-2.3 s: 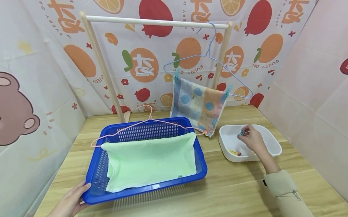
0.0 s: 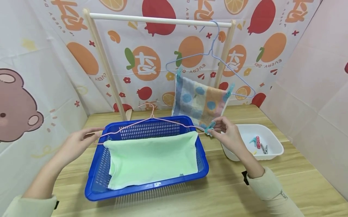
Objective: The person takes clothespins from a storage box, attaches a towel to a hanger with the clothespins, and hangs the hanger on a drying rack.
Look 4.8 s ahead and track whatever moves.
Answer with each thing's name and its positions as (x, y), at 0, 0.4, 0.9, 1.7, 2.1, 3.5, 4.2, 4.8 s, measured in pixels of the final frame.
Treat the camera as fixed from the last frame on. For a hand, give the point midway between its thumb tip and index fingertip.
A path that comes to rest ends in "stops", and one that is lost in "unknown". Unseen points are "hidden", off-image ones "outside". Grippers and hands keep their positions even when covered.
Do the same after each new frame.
pink wire hanger: (152, 118) (152, 118) (151, 118) (150, 107) (148, 99) (136, 69) (141, 73) (142, 76)
light green towel: (153, 160) (153, 160) (153, 161) (151, 156) (149, 147) (144, 128) stops
teal clothespin: (209, 128) (208, 128) (207, 128) (205, 121) (204, 112) (200, 99) (201, 102) (199, 103)
left hand: (92, 131) (105, 132) (107, 135) (100, 127) (94, 120) (75, 98) (77, 98) (81, 100)
right hand: (202, 127) (200, 128) (200, 128) (199, 119) (198, 110) (196, 99) (195, 100) (192, 102)

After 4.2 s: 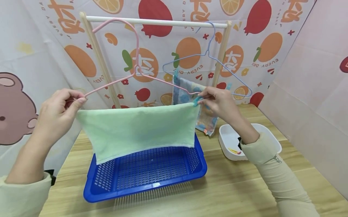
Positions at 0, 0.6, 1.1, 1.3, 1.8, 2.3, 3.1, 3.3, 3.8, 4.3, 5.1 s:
yellow clothespin: (234, 151) (234, 151) (234, 151) (234, 151) (234, 151) (234, 151) (234, 151) (232, 151) (231, 148) (233, 139) (235, 120)
right hand: (191, 99) (188, 102) (189, 100) (189, 101) (189, 99) (209, 105) (226, 153) (226, 154) (223, 151) (224, 139) (227, 117)

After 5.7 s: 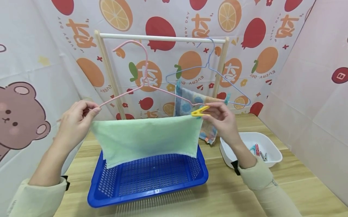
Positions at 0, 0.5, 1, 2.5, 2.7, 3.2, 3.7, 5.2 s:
pink wire hanger: (145, 85) (149, 84) (151, 85) (153, 84) (154, 83) (153, 82) (156, 82) (165, 92)
light green towel: (148, 139) (150, 138) (149, 139) (146, 140) (145, 139) (145, 139) (156, 129) (146, 144)
teal clothespin: (200, 116) (202, 112) (203, 111) (206, 112) (205, 110) (205, 109) (208, 108) (207, 119)
yellow clothespin: (200, 112) (149, 104) (120, 113) (114, 117) (114, 116) (115, 113) (110, 116) (109, 121)
left hand: (88, 109) (90, 108) (93, 107) (95, 106) (95, 105) (95, 105) (98, 104) (105, 108)
right hand: (196, 111) (141, 105) (109, 113) (101, 113) (102, 111) (105, 106) (100, 110) (100, 112)

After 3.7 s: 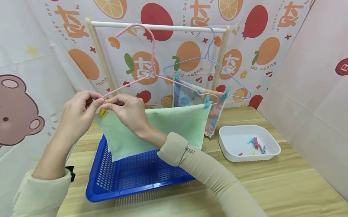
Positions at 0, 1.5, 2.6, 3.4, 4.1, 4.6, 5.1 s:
pink wire hanger: (153, 75) (162, 85) (151, 79) (148, 70) (175, 58) (180, 56) (180, 43)
light green towel: (153, 124) (143, 140) (152, 133) (158, 126) (190, 117) (191, 113) (184, 104)
teal clothespin: (207, 102) (206, 114) (205, 108) (208, 99) (236, 92) (235, 90) (228, 81)
yellow clothespin: (103, 112) (103, 116) (98, 115) (102, 103) (140, 91) (144, 85) (140, 71)
left hand: (91, 99) (98, 103) (92, 102) (96, 92) (118, 94) (121, 82) (118, 71)
right hand: (93, 105) (93, 107) (144, 99) (202, 92) (232, 79) (233, 77) (227, 69)

